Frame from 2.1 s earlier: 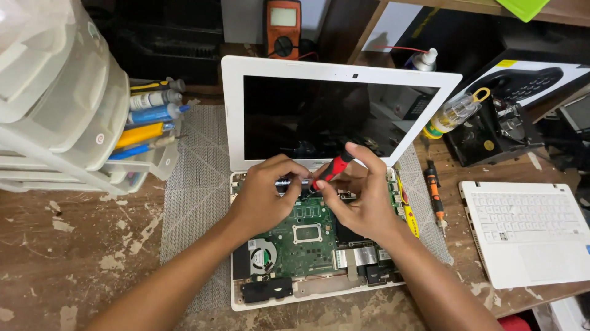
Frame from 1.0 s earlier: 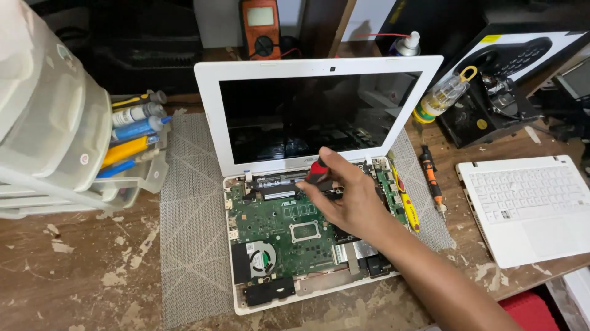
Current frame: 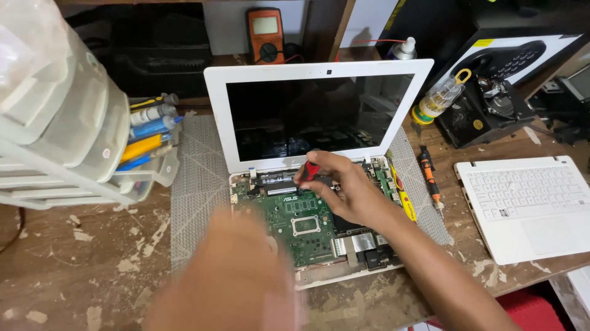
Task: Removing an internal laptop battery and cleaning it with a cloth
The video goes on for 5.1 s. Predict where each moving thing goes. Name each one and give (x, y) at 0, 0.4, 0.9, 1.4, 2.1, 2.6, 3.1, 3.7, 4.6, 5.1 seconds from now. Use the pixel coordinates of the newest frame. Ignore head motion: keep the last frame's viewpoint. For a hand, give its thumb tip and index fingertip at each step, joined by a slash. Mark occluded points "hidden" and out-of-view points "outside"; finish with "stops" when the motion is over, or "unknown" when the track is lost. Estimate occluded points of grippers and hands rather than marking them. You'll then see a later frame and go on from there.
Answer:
left hand: (286, 229)/(282, 281) (285, 163)/(295, 156) (286, 165)/(301, 166) (285, 168)/(301, 169) stops
right hand: (307, 185)/(309, 154) (302, 182)/(316, 150) (299, 186)/(305, 154) (305, 187)/(317, 151) (310, 180)/(324, 146) (314, 183)/(334, 151) (309, 188)/(329, 157) (312, 183)/(332, 156) stops

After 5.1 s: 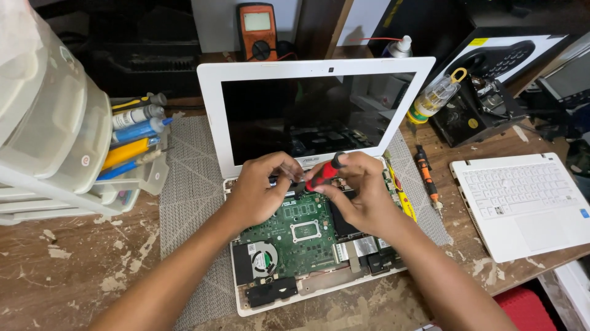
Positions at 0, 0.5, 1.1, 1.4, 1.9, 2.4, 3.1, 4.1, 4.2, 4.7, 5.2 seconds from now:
red and black screwdriver: (320, 177) (320, 182) (322, 181) (321, 179) (322, 176) (319, 180) (326, 173) (359, 150) (352, 153) (319, 209) (285, 186)
left hand: (284, 176)/(302, 175) (285, 175)/(302, 174) (285, 175)/(302, 175) (285, 175)/(301, 175) (285, 174)/(301, 177) (284, 175)/(300, 176) (285, 174)/(301, 177) (303, 182)/(307, 181) (305, 186)/(310, 180) (319, 206)/(327, 201) (298, 181)/(309, 162)
right hand: (316, 191)/(338, 160) (319, 193)/(340, 165) (316, 195)/(343, 162) (321, 190)/(341, 158) (318, 190)/(348, 153) (318, 191)/(351, 158) (323, 188)/(351, 148) (352, 162)/(403, 118) (346, 166)/(388, 122) (319, 191)/(314, 195) (341, 178)/(334, 166)

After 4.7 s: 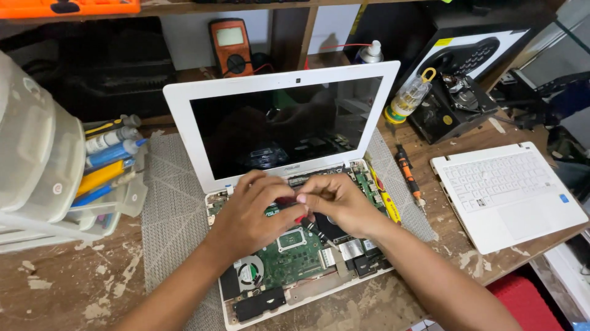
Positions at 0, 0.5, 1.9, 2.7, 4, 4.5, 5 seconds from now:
red and black screwdriver: (297, 217) (260, 197) (208, 244) (215, 273) (215, 273) (215, 273) hidden
left hand: (301, 213)/(307, 208) (278, 190)/(287, 170) (213, 236)/(196, 225) (424, 213)/(422, 204) (219, 218)/(220, 201) (214, 220)/(222, 202) (250, 221)/(252, 194)
right hand: (299, 198)/(295, 203) (320, 183)/(312, 172) (413, 195)/(409, 191) (439, 204)/(436, 199) (302, 205)/(298, 197) (286, 211)/(282, 195) (283, 210)/(276, 192)

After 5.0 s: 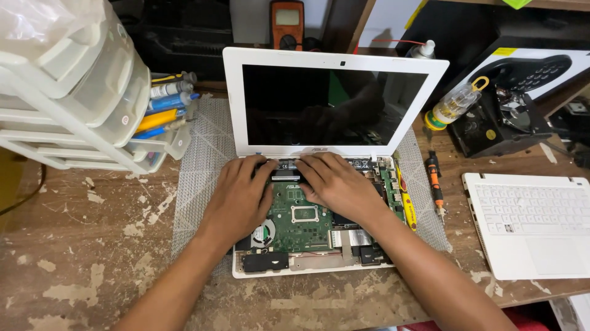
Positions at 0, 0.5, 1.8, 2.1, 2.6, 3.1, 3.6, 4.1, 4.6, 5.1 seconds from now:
black laptop battery: (299, 169) (300, 168) (302, 166) (302, 165) (305, 160) (304, 162) (309, 166) (313, 169) (326, 215) (321, 218)
open white laptop: (315, 165) (315, 165) (315, 165) (315, 165) (315, 165) (319, 152) (316, 129) (314, 123) stops
left hand: (269, 187)/(276, 163) (272, 186)/(276, 163) (280, 175)/(275, 160) (284, 183)/(284, 164) (273, 182)/(282, 159) (269, 181)/(278, 162) (271, 183)/(278, 165) (273, 187)/(286, 167) (296, 218)/(323, 207) (289, 221)/(316, 207)
right hand: (301, 184)/(298, 166) (300, 184)/(297, 166) (322, 170)/(306, 163) (318, 177)/(300, 170) (322, 277)/(319, 245) (319, 255)/(311, 241) (322, 226)/(313, 222) (328, 215)/(330, 209) (351, 229)/(348, 207) (346, 248)/(337, 219)

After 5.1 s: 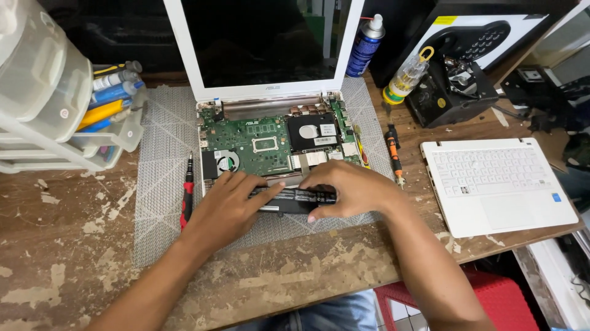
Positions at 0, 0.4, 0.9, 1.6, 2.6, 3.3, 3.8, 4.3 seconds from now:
black laptop battery: (288, 199) (282, 198) (278, 173) (262, 188) (257, 179) (254, 182) (251, 183) (250, 187)
left hand: (254, 203)/(278, 187) (257, 204)/(269, 173) (272, 205)/(267, 176) (246, 174)/(272, 176) (267, 195)/(266, 169) (245, 174)/(258, 161) (242, 177)/(256, 164) (241, 176)/(259, 172)
right hand: (306, 222)/(298, 196) (308, 220)/(298, 193) (300, 202)/(294, 170) (280, 215)/(272, 184) (297, 206)/(268, 174) (252, 61)/(232, 38) unknown

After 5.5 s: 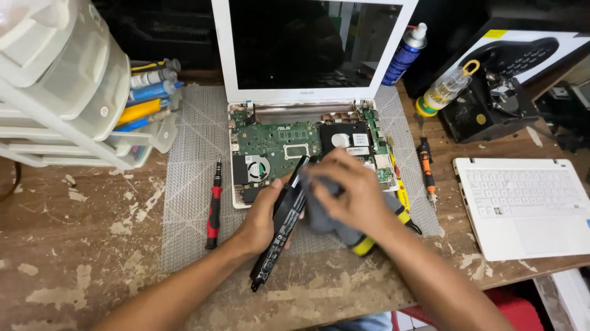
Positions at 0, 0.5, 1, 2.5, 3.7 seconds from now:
black laptop battery: (283, 223) (284, 213) (284, 207) (290, 220) (296, 221)
gray cloth with yellow trim: (350, 216) (340, 228) (333, 228) (360, 201) (367, 197)
left hand: (276, 181)/(305, 169) (264, 178)/(302, 167) (267, 175)/(299, 158) (292, 199)/(318, 199) (304, 203)/(322, 185)
right hand: (308, 181)/(303, 174) (291, 209)/(286, 206) (283, 225)/(276, 225) (341, 167)/(341, 156) (346, 156)/(349, 151)

